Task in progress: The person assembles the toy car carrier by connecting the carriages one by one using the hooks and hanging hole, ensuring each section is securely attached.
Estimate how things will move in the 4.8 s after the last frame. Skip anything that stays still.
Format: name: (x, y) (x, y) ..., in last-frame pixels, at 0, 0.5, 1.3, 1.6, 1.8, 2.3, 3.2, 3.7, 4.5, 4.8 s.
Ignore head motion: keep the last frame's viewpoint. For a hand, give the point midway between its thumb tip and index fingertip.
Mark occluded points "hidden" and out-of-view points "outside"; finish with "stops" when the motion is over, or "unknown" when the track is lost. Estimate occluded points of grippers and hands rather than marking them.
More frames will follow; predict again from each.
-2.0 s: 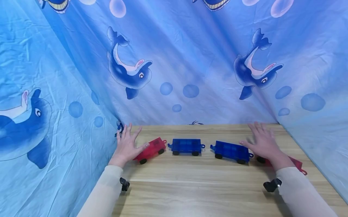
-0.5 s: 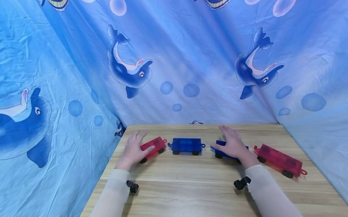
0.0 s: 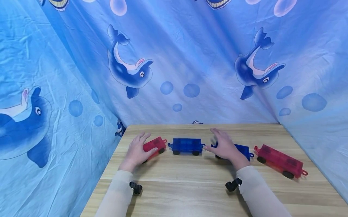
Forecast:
left hand: (150, 142) (153, 144) (153, 148) (154, 148) (153, 147) (154, 148) (155, 149) stops
right hand: (205, 138) (195, 142) (190, 146) (191, 146) unknown

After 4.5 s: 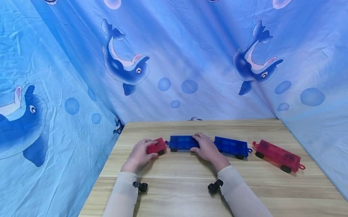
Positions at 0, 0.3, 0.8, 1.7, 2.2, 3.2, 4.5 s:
left hand: (154, 148) (154, 149) (153, 149) (156, 144) (165, 144) (187, 145) unknown

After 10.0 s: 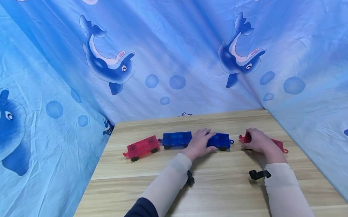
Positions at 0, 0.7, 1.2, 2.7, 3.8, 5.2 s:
red toy carriage: (263, 143) (257, 144) (253, 142) stops
left hand: (214, 141) (214, 141) (213, 140) (213, 140) (213, 141) (204, 137)
right hand: (243, 139) (237, 139) (232, 140) (231, 141) (230, 141) (230, 134)

